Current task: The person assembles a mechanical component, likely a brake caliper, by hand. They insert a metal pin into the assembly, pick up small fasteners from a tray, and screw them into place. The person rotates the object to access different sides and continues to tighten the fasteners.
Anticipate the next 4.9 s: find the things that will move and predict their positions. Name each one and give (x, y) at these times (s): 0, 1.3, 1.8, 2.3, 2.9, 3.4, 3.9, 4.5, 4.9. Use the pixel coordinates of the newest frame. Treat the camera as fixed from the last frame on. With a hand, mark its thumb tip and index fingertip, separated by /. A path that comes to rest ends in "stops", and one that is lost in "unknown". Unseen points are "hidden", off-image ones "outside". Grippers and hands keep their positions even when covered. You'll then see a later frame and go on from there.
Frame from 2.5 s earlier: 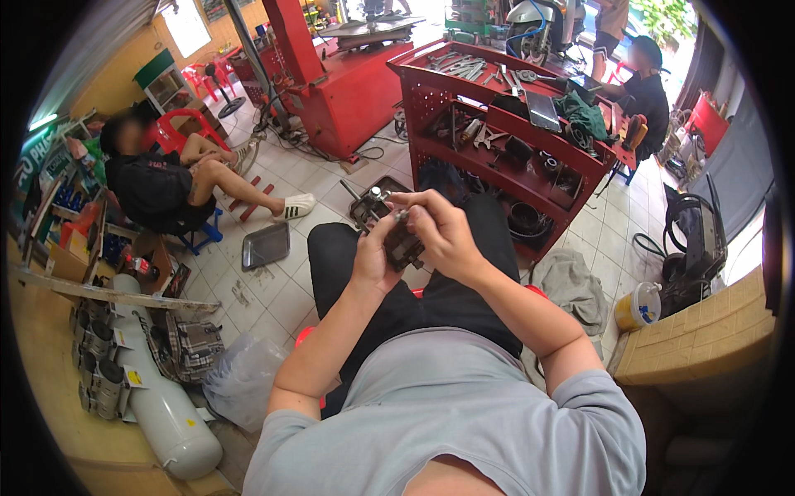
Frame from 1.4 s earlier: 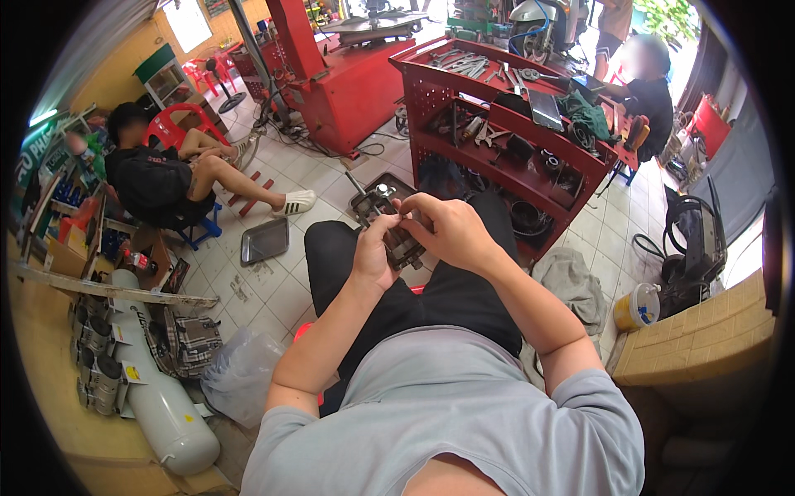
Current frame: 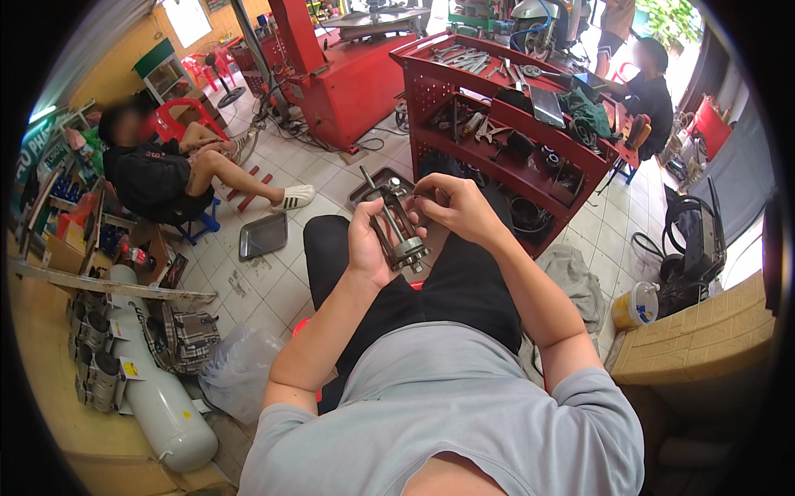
metal puller assembly with ring and central rod: (397, 229) (402, 228) (424, 194) (405, 199) (399, 198) (409, 208) stops
left hand: (374, 198)/(414, 198) (364, 204)/(424, 214) (394, 208)/(408, 212) (386, 192)/(392, 195) (392, 202)/(394, 186) (401, 203)/(405, 196) (401, 203)/(403, 198) (399, 205)/(399, 201) (393, 201)/(401, 198)
right hand: (424, 202)/(420, 192) (408, 240)/(414, 237) (427, 200)/(434, 205) (413, 213)/(421, 215) (409, 220)/(418, 218) (416, 200)/(419, 205) (418, 195)/(421, 202) (417, 197)/(419, 204) (414, 199)/(415, 206)

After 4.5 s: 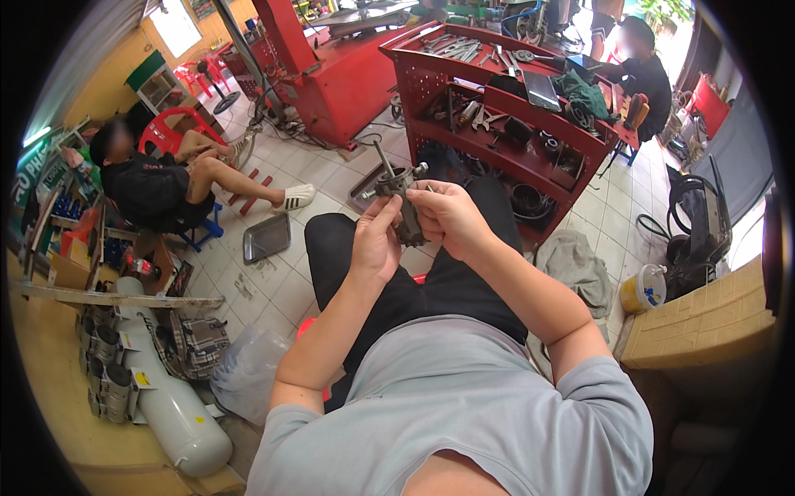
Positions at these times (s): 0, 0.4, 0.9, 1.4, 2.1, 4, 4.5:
small silver hex bolt: (429, 190) (428, 193) (429, 193) (426, 199) (427, 196) (403, 193) (403, 196)
right hand: (412, 190)/(415, 197) (409, 192)/(411, 199) (410, 193)/(411, 199) (408, 195)/(408, 202) (405, 190)/(410, 199) (413, 199)/(415, 188) (407, 207)/(418, 199)

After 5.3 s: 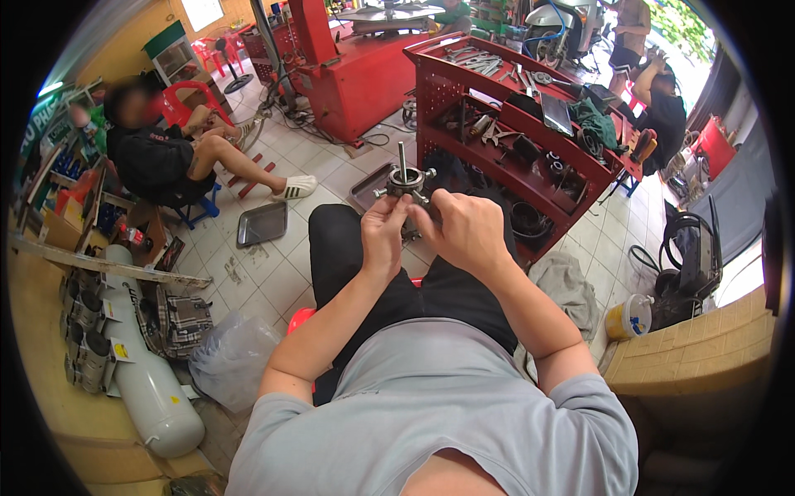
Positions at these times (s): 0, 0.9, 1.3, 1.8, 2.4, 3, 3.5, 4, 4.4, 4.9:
metal puller assembly with ring and central rod: (406, 192) (409, 194) (407, 193) (406, 193) (388, 182) (383, 187) (390, 191) (392, 192) (392, 191) (384, 186)
small silver hex bolt: (421, 198) (423, 199) (421, 199) (422, 196) (419, 203) (423, 211) (424, 218) (430, 221) (430, 219) (423, 214)
left hand: (405, 200)/(410, 198) (409, 200)/(414, 201) (409, 200)/(415, 197) (410, 205)/(404, 194) (406, 204)/(392, 183) (404, 209)/(391, 193) (404, 213)/(395, 197) (402, 212)/(396, 198) (399, 210)/(392, 196) (397, 209)/(384, 198)
right hand: (424, 207)/(445, 217) (422, 210)/(445, 213) (420, 208)/(443, 215) (428, 184)/(432, 221) (423, 212)/(434, 220) (426, 228)/(442, 215) stops

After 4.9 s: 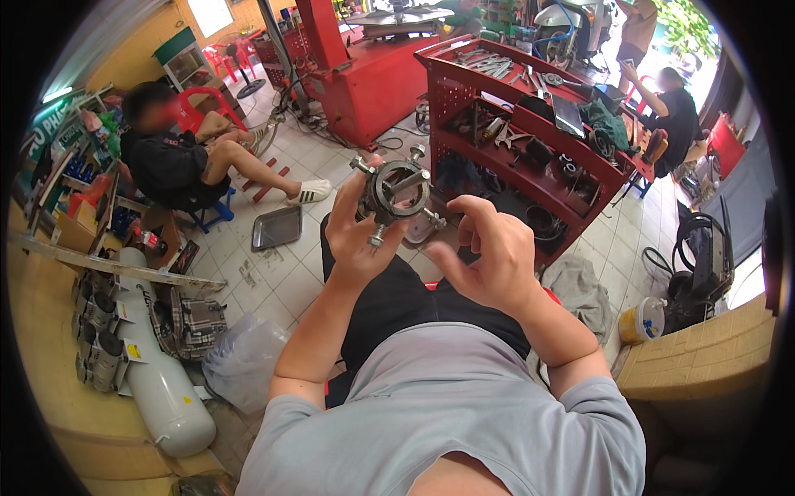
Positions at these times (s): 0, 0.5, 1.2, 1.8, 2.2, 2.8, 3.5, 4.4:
right hand: (441, 233)/(456, 216) (439, 231)/(450, 215) (437, 233)/(450, 232) (435, 233)/(453, 218) stops

